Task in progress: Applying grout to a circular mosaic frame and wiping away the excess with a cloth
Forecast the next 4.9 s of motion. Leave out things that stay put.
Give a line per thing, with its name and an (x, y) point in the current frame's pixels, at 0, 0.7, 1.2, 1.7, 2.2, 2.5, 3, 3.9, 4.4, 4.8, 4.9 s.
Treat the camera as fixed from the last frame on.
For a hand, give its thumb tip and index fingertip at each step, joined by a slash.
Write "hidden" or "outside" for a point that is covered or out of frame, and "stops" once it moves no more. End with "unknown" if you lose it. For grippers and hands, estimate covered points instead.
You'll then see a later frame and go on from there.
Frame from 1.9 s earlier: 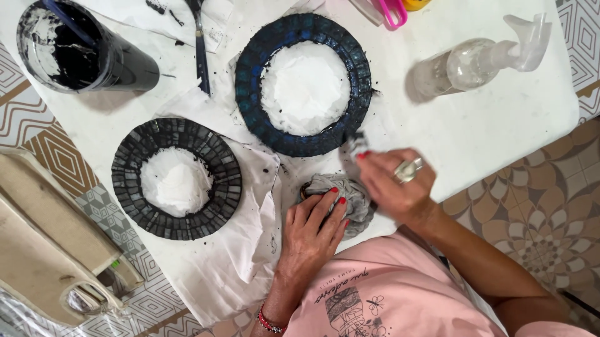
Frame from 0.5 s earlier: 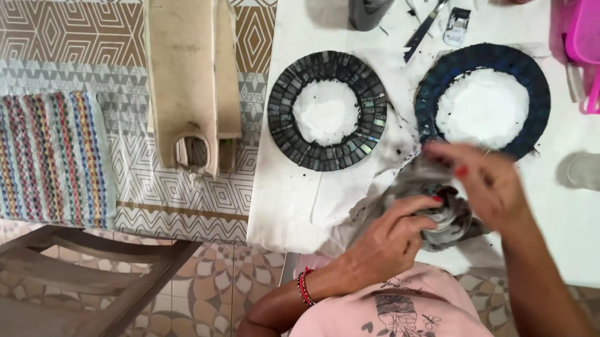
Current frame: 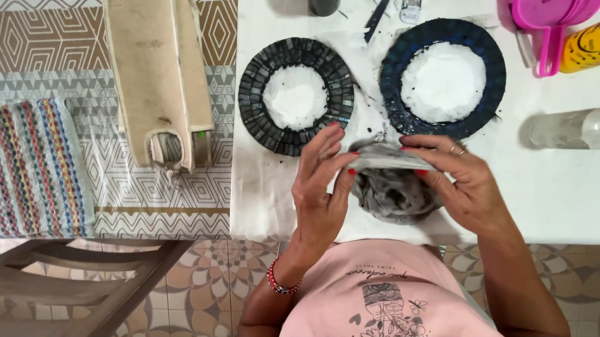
stained grey cloth: (394, 183) (371, 200) (494, 196) (473, 204) (387, 207) (422, 181) (433, 194) (341, 170) stops
left hand: (349, 165)/(357, 157) (363, 182)/(359, 172) (423, 232)/(434, 199) (384, 238)/(383, 237) (373, 182)/(377, 177) (386, 193)/(378, 180) (362, 252)/(356, 208) (331, 186)/(326, 171) (334, 188)/(327, 172) stops
right hand: (422, 167)/(404, 148) (385, 219)/(388, 226) unknown

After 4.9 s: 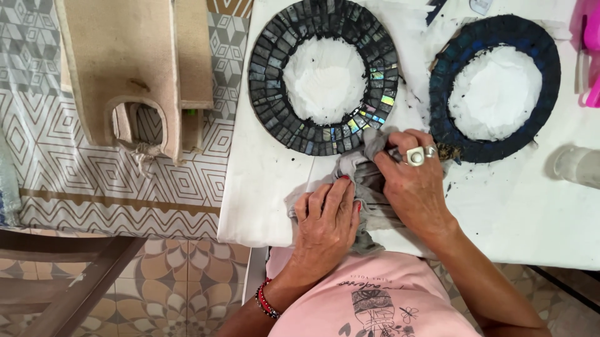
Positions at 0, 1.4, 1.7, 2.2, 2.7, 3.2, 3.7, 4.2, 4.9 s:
stained grey cloth: (367, 183) (351, 199) (347, 198) (347, 200) (346, 199) (343, 201) (342, 201) (342, 201) (348, 200)
left hand: (355, 204)/(350, 183) (306, 119)/(323, 80) (302, 128)/(341, 89) (299, 131)/(341, 88) (300, 132)/(341, 87) (300, 137)/(340, 87) stops
right hand: (398, 151)/(382, 153) (386, 147)/(371, 147) (382, 149)/(366, 144) (376, 143)/(364, 138) (374, 144)/(363, 139) (364, 151)/(358, 149) (360, 156)/(352, 147) (361, 164)/(355, 152) (387, 157)/(374, 154)

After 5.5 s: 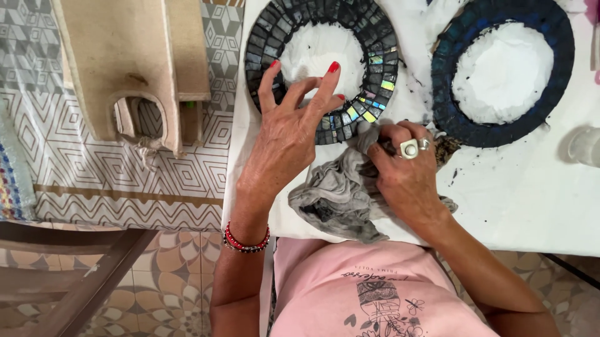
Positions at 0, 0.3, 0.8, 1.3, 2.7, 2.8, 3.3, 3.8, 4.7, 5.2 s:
left hand: (298, 124)/(334, 72) (300, 119)/(332, 69) (301, 115)/(332, 69) (301, 114)/(333, 70) (302, 112)/(332, 68) (300, 113)/(331, 69) (300, 120)/(336, 70) stops
right hand: (377, 140)/(367, 132) (376, 149)/(372, 143) (365, 140)/(362, 128) (386, 121)/(377, 121) (378, 120)/(383, 117) (401, 127)/(387, 118) (403, 128)/(390, 113) (396, 117)/(391, 106) (410, 118)/(396, 96) (397, 126)/(381, 108)

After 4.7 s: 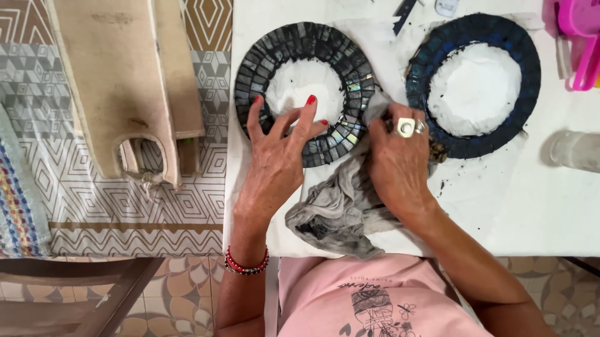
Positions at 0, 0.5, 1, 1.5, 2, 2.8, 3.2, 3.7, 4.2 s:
stained grey cloth: (345, 201) (344, 203) (343, 203) (343, 201) (363, 192) (399, 195) (433, 210) (415, 216) (445, 207)
left hand: (289, 142)/(312, 105) (291, 146)/(313, 104) (287, 148)/(312, 104) (289, 149)/(310, 105) (301, 144)/(325, 117) (438, 256)/(427, 251) (397, 199)/(381, 165) (413, 274)/(433, 259) (386, 257)/(384, 255)
right hand: (393, 138)/(377, 118) (381, 146)/(365, 131) (373, 128)/(360, 117) (376, 127)/(363, 112) (410, 142)/(406, 141) (506, 177)/(464, 142) (509, 214)/(512, 170) (461, 173)/(450, 182) (506, 221)/(481, 140)

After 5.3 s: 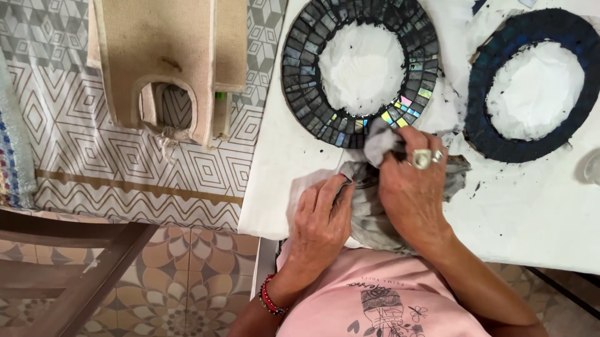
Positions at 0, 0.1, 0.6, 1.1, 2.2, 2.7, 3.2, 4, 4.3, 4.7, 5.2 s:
stained grey cloth: (377, 185) (369, 185) (370, 185) (373, 185) (362, 198) (366, 192) (362, 187) stops
left hand: (346, 189)/(352, 185) (345, 188)/(350, 184) (348, 188)/(352, 185) (347, 189)/(352, 187) (344, 198)/(353, 197) stops
right hand: (386, 150)/(387, 157) (379, 148)/(378, 160) (382, 157)/(382, 166) (388, 157)/(388, 167) (352, 165)/(354, 169) (364, 166)/(371, 170) (370, 150)/(373, 160) (369, 148)/(372, 159) (369, 152)/(373, 164) (366, 150)/(369, 160) (364, 144)/(365, 152)

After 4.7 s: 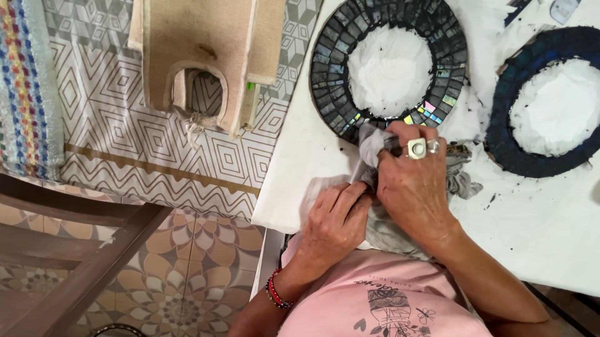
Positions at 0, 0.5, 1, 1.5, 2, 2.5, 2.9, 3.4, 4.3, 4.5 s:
right hand: (386, 153)/(387, 163) (383, 147)/(383, 154) (372, 156)/(371, 162) (370, 154)/(369, 164) (380, 158)/(379, 169) (386, 157)/(386, 173) (389, 152)/(389, 166) (388, 149)/(386, 158) (400, 159)/(398, 168) (400, 162)/(396, 173)

